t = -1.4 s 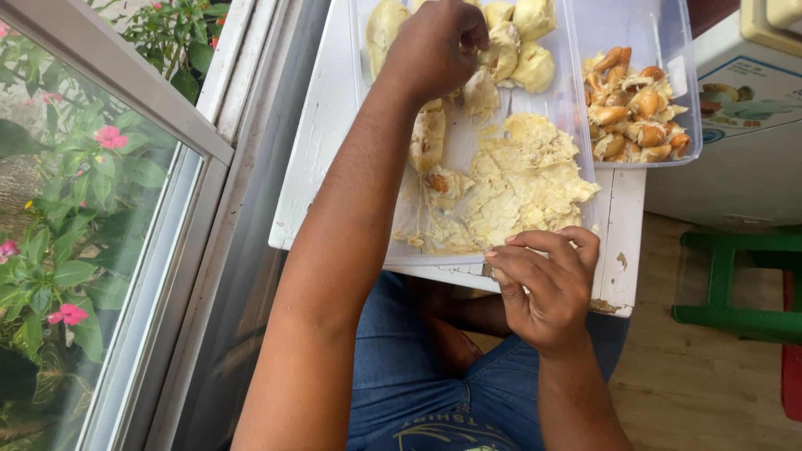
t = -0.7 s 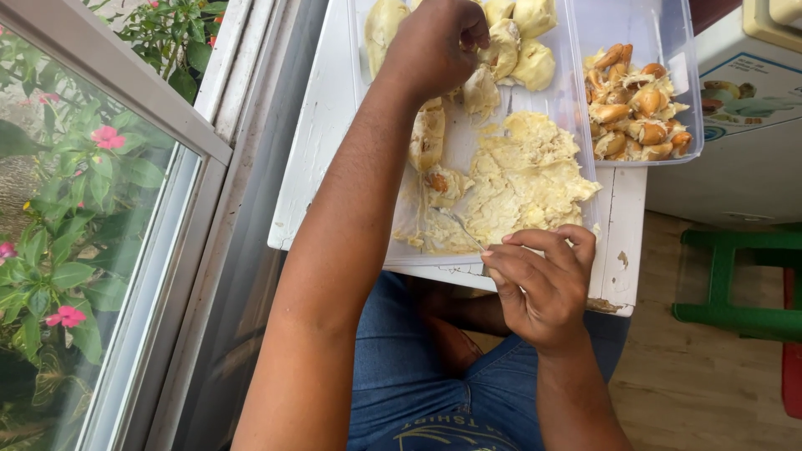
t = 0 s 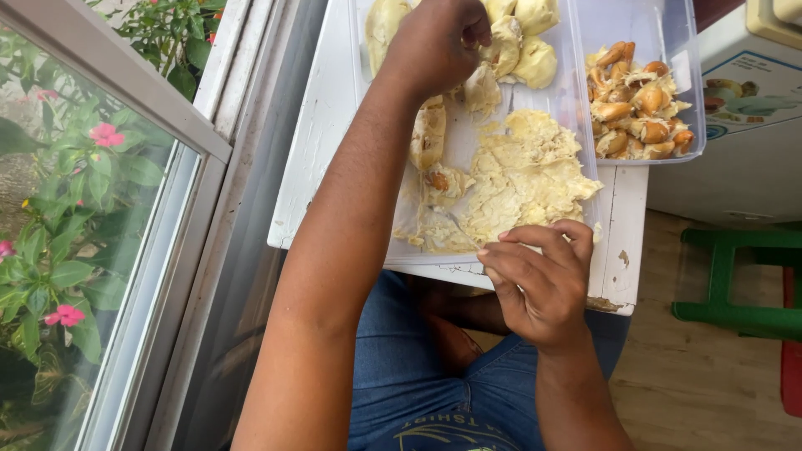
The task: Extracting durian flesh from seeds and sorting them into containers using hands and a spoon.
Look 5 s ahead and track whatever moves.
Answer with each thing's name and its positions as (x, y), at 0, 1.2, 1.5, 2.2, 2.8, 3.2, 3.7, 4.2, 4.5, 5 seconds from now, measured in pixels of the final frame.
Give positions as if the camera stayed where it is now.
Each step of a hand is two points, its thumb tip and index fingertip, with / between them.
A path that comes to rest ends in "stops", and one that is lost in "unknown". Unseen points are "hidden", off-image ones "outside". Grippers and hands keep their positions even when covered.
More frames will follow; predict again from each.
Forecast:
small metal spoon: (471, 238) (464, 221) (456, 235) (454, 216) (459, 247) (471, 235) (473, 227) (499, 222) (486, 224) (481, 223)
right hand: (489, 260)/(481, 258) (479, 245)/(472, 241) (474, 252)/(468, 254) (471, 235)/(464, 229) (482, 258)/(471, 256) (487, 257)/(479, 256) (495, 248)/(486, 245) (538, 248)/(520, 242) (515, 255)/(500, 243) (504, 255)/(493, 245)

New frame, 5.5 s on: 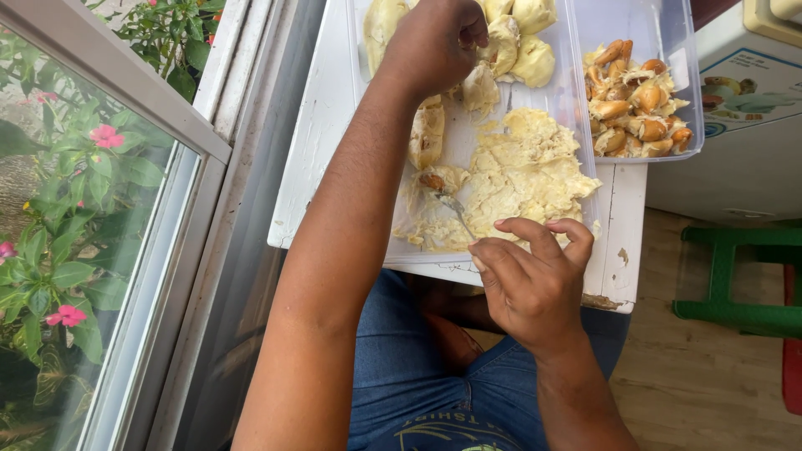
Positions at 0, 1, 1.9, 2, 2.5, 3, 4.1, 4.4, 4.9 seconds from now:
small metal spoon: (467, 228) (495, 209) (465, 222) (461, 233) (475, 230) (459, 231) (466, 240) (459, 237) (460, 228)
right hand: (478, 250)/(474, 255) (523, 206)/(506, 206) (476, 249)/(469, 239) (469, 256)/(461, 248) (483, 251)/(478, 248) (465, 256)/(461, 248) (479, 268)/(472, 260) (470, 266)/(463, 258) (468, 256)/(463, 248)

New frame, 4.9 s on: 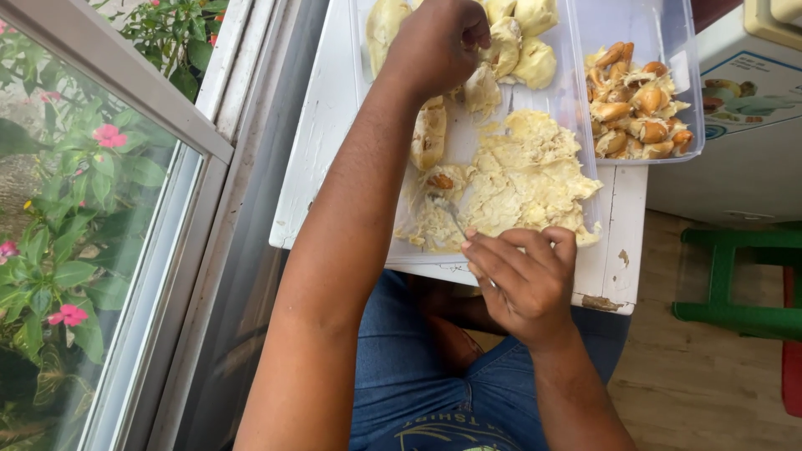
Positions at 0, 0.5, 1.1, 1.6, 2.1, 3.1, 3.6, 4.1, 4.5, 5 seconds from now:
small metal spoon: (461, 228) (469, 239) (470, 242) (477, 234) (477, 242) (476, 227) (478, 232) (473, 229) (477, 231) (463, 230)
right hand: (469, 256)/(464, 248) (482, 273)/(476, 258) (483, 273)/(475, 260) (489, 265)/(480, 255) (487, 278)/(480, 263) (487, 251)/(481, 246) (494, 265)/(486, 253) (483, 259)/(477, 249) (487, 261)/(480, 253) (474, 261)/(469, 253)

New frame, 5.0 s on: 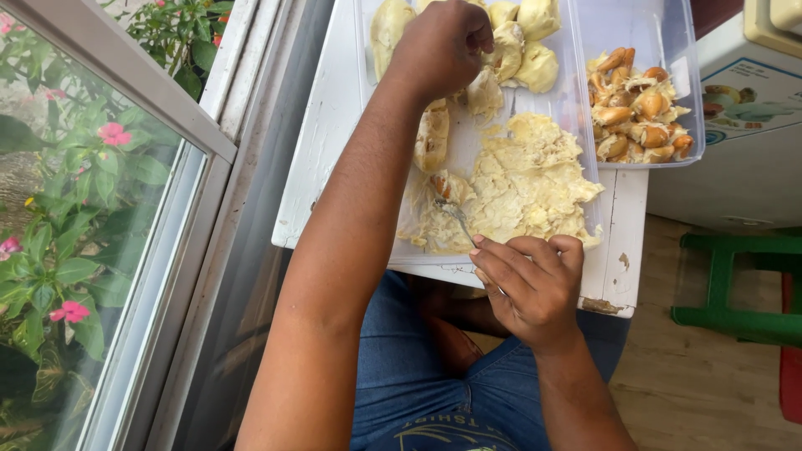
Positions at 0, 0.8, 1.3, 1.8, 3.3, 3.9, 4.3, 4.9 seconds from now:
small metal spoon: (467, 232) (499, 205) (488, 206) (488, 228) (464, 220) (462, 229) (476, 233) (461, 238)
right hand: (478, 263)/(473, 255) (522, 210)/(516, 207) (511, 212)/(501, 205) (512, 239)/(500, 235) (471, 251)/(468, 239) (471, 259)/(467, 249) (484, 257)/(479, 243) (473, 266)/(468, 256)

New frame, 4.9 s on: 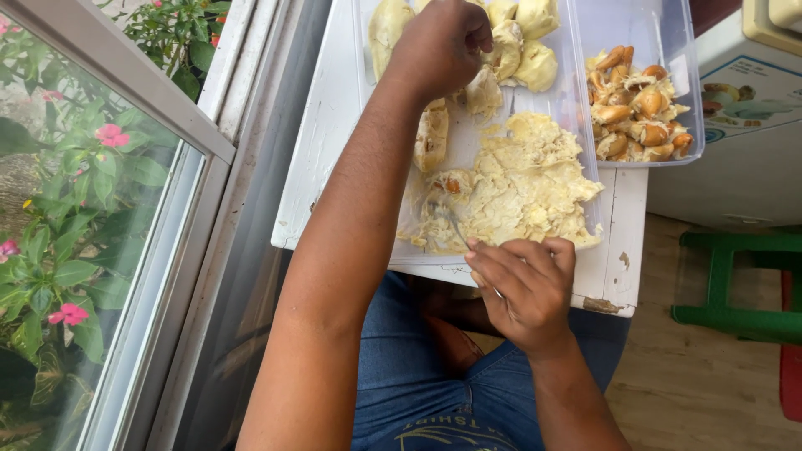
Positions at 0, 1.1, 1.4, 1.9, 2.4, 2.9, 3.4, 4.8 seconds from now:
small metal spoon: (461, 238) (456, 240) (465, 234) (471, 248) (461, 224) (462, 241) (474, 227) (520, 242)
right hand: (474, 266)/(468, 256) (468, 266)/(461, 258) (476, 263)/(469, 253) (492, 283)/(482, 271) (469, 250)/(465, 244) (472, 267)/(467, 259) (483, 252)/(477, 240) (560, 255)/(547, 241)

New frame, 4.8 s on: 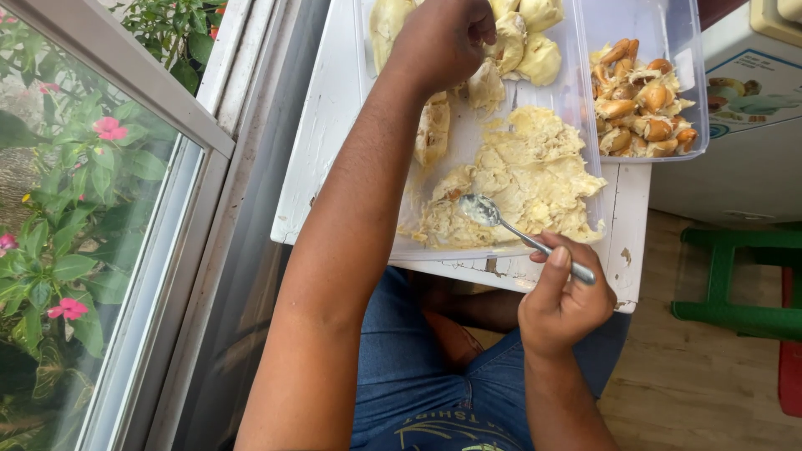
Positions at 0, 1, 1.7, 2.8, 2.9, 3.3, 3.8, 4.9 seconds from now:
small metal spoon: (523, 237) (515, 208) (508, 182) (512, 212) (516, 210) (496, 205) (502, 225) (490, 220)
brown durian seed with clinging flesh: (451, 193) (446, 192) (447, 175) (442, 183) (442, 182) (458, 178) (458, 175) (454, 168)
right hand: (563, 250)/(549, 236) (552, 202)/(539, 214) (543, 167)/(531, 181) (536, 202)/(524, 211) (540, 217)/(528, 217) (500, 212)/(497, 203) (514, 236)/(509, 238) (503, 248)/(499, 234)

